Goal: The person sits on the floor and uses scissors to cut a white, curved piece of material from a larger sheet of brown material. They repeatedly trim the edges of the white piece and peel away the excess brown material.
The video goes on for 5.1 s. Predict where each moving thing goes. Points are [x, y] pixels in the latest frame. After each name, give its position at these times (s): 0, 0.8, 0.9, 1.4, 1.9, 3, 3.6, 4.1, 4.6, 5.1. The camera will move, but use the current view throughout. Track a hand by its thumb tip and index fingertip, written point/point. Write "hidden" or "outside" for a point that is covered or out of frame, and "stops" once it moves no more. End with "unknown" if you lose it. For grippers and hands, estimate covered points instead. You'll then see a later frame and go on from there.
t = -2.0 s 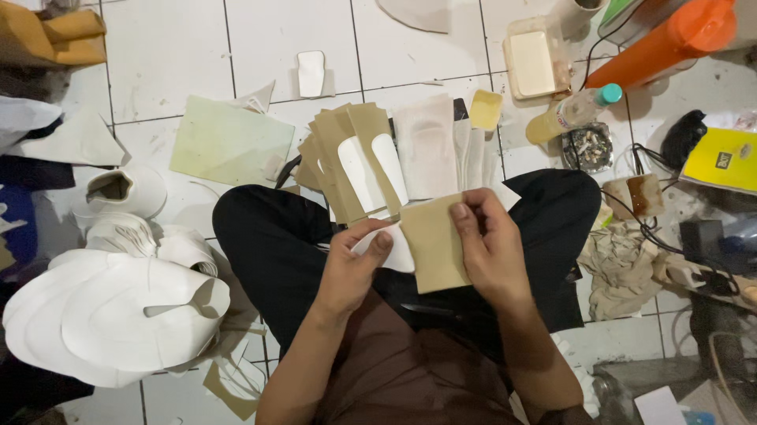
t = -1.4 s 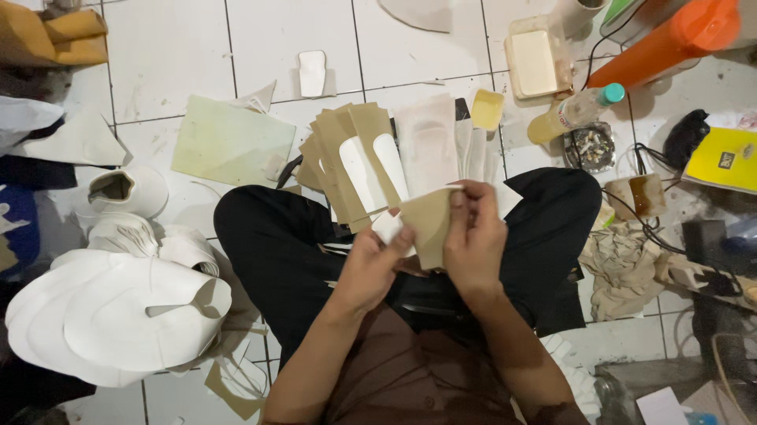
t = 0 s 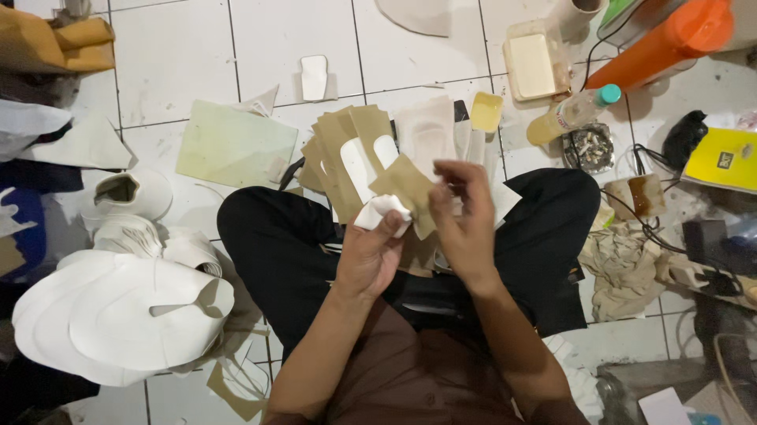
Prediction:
white curved piece with brown backing: [400, 203] [413, 226] [391, 228] [391, 217] [393, 218] [404, 230] [383, 215] [391, 219] [398, 216] [413, 189]
left hand: [407, 205]/[402, 192] [436, 290]/[420, 255] [420, 246]/[403, 237] [416, 221]/[404, 213] [399, 224]/[396, 200] [425, 247]/[398, 224] [397, 204]/[386, 196] [400, 207]/[392, 197] [384, 211]/[369, 199] [397, 229]/[349, 181]
right hand: [431, 186]/[435, 167] [453, 206]/[454, 203] [489, 218]/[467, 204] [424, 206]/[424, 210] [417, 218]/[425, 205] [419, 201]/[420, 201] [421, 204]/[418, 201] [406, 216]/[413, 209] [419, 208]/[423, 207] [432, 207]/[440, 199]

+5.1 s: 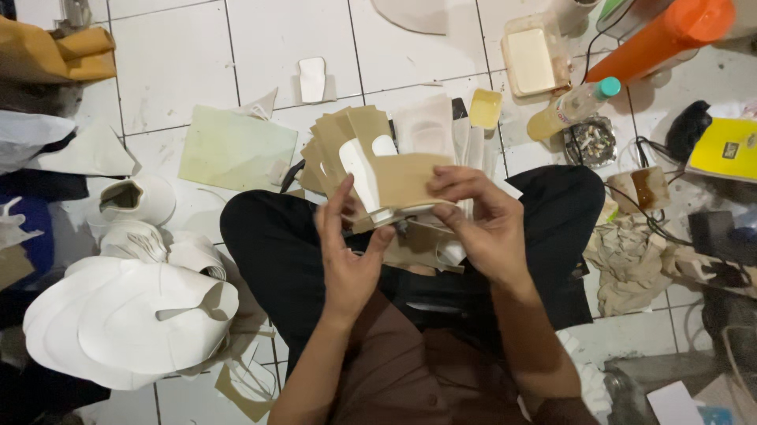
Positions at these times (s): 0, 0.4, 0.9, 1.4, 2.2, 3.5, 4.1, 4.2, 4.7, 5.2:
white curved piece with brown backing: [408, 189] [416, 242] [407, 229] [417, 254] [409, 237] [392, 221] [392, 210] [391, 208] [377, 175] [305, 68]
left hand: [393, 230]/[344, 183] [389, 217]/[387, 212] [412, 222]/[411, 214] [411, 220]/[408, 218] [397, 226]/[392, 228] [383, 196]/[379, 191] [382, 197]/[379, 201] [380, 195]/[378, 201] [376, 193]/[364, 165] [307, 103]/[273, 94]
right hand: [427, 207]/[436, 199] [419, 216]/[431, 206] [409, 226]/[423, 199] [403, 242]/[414, 224] [417, 222]/[428, 216] [399, 191]/[406, 186] [392, 192]/[403, 170] [393, 192]/[405, 161] [385, 169]/[408, 119] [465, 192]/[471, 183]

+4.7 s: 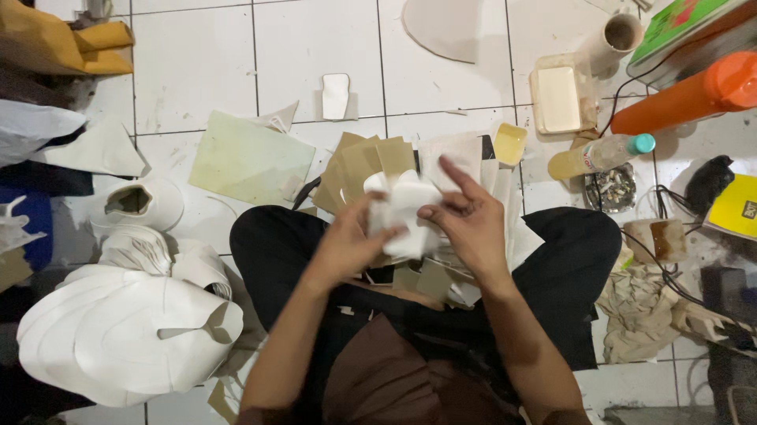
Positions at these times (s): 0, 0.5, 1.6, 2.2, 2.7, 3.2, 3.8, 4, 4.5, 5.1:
white curved piece with brown backing: [405, 215] [337, 93] stops
white curved piece on brown sheet: [400, 163] [400, 163] [414, 200] [395, 183] [424, 202] [434, 208] [444, 211] [430, 202] [432, 286] [396, 221]
large black scissors: hidden hidden hidden [510, 348] [460, 325] [463, 322] [463, 322] [456, 322] [561, 264] [460, 338]
left hand: [403, 235]/[392, 203] [332, 123]/[298, 109] [394, 229]/[387, 194] [399, 234]/[371, 192] [437, 261]/[411, 230] [446, 263]/[423, 231] [447, 268]/[407, 221] [435, 257]/[395, 214] [433, 313]/[456, 248] [372, 278]/[388, 196]
right hand: [417, 214]/[443, 163] [490, 237]/[497, 228] [504, 297]/[510, 303] [498, 367]/[507, 353] [475, 406]/[445, 339] [470, 398]/[464, 346] [466, 391]/[462, 353] [450, 390]/[456, 345] [462, 335]/[495, 271] [471, 399]/[443, 341]

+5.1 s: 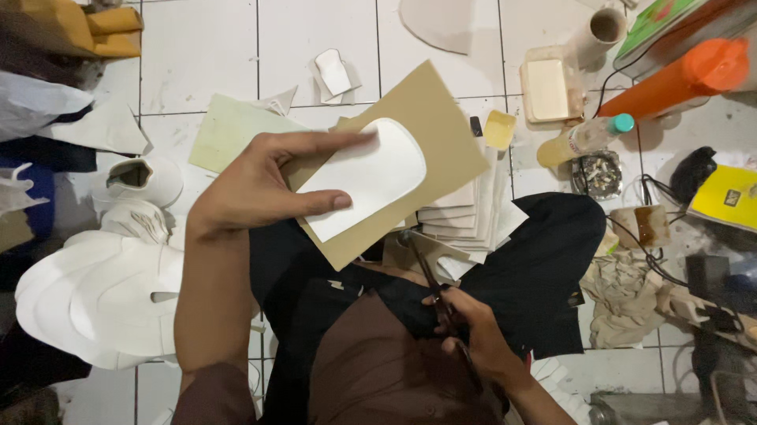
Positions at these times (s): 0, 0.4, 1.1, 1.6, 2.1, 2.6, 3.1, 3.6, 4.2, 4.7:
white curved piece on brown sheet: [378, 171] [386, 185] [386, 189] [387, 190] [427, 228] [411, 237] [384, 207] [393, 225] [404, 229] [414, 239]
large black scissors: [442, 301] [439, 301] [443, 302] [448, 305] [538, 201] [519, 194] [479, 219] [449, 280] [453, 270] [455, 280]
left hand: [349, 205]/[366, 128] [359, 227]/[386, 163] [358, 228]/[384, 166] [360, 231]/[382, 170] [405, 247]/[397, 225] [427, 249]/[431, 221] [404, 221]/[394, 195] [412, 232]/[403, 196] [430, 235]/[414, 204] [419, 228]/[419, 219]
right hand: [447, 346]/[426, 302] [447, 352]/[451, 323] [447, 351]/[450, 325] [459, 355]/[468, 331] [459, 246]/[488, 231] [448, 247]/[480, 228] [450, 249]/[452, 235] [456, 318]/[449, 311] [477, 329]/[426, 259] [475, 334]/[428, 297]

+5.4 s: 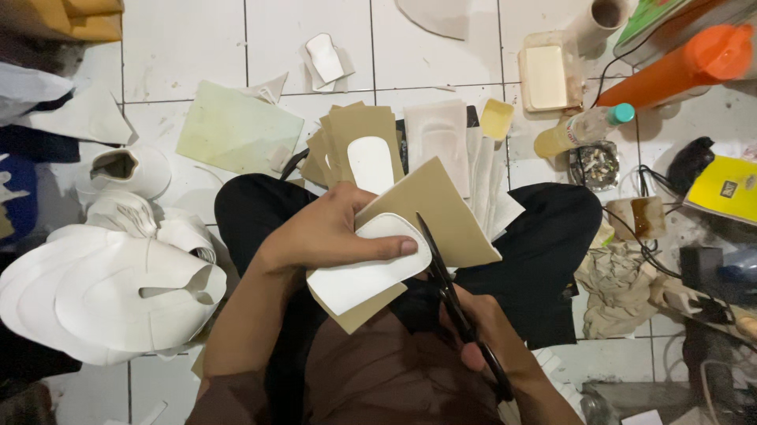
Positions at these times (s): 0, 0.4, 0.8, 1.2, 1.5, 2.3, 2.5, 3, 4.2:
white curved piece on brown sheet: [390, 248] [386, 260] [384, 243] [390, 246] [388, 255] [366, 258] [367, 260] [362, 252] [451, 230]
large black scissors: [446, 287] [448, 289] [450, 285] [450, 283] [448, 294] [451, 310] [451, 311] [475, 311] hidden
left hand: [411, 248]/[403, 248] [417, 263]/[374, 258] [391, 251]/[372, 234] [390, 229]/[380, 219] [388, 248]/[377, 226] [386, 250]/[383, 224] [384, 251]/[383, 225] [371, 243]/[368, 221] [424, 217]/[361, 165]
right hand: [482, 352]/[455, 331] [479, 352]/[444, 328] [475, 337]/[460, 333] [481, 347]/[443, 325] [482, 331]/[438, 332] [489, 368]/[470, 343] [491, 370]/[474, 345] [481, 351]/[471, 327] [437, 237]/[439, 226]

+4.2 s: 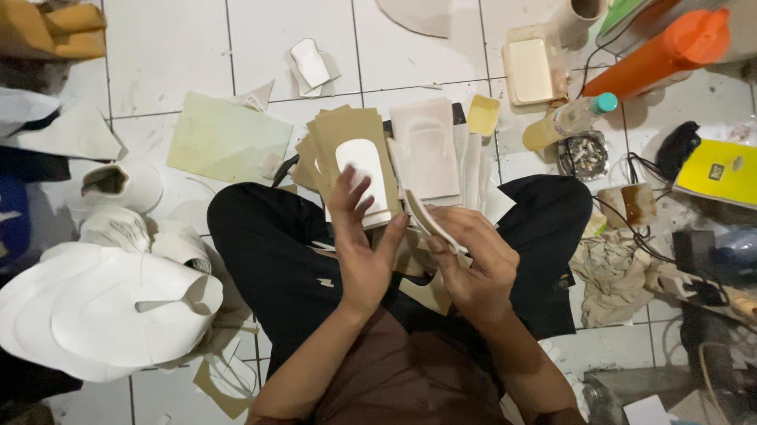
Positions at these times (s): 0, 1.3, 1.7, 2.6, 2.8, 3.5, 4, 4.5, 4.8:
white curved piece on brown sheet: [435, 227] [408, 230] [404, 233] [387, 211] [417, 260] [376, 211] [383, 219] [374, 213] [388, 235]
left hand: [409, 216]/[343, 169] [403, 224]/[407, 226] [393, 234]/[402, 234] [399, 209]/[397, 199] [445, 318]/[429, 270] [404, 212]/[388, 210] [411, 224]/[395, 221] [403, 222]/[384, 226] [424, 243]/[401, 240]
right hand: [422, 235]/[423, 224] [439, 189]/[440, 208] [423, 187]/[430, 200] [420, 197]/[418, 199] [432, 193]/[429, 197] [411, 213]/[406, 203] [418, 218]/[417, 211] [410, 219]/[406, 212] [425, 196]/[423, 194]

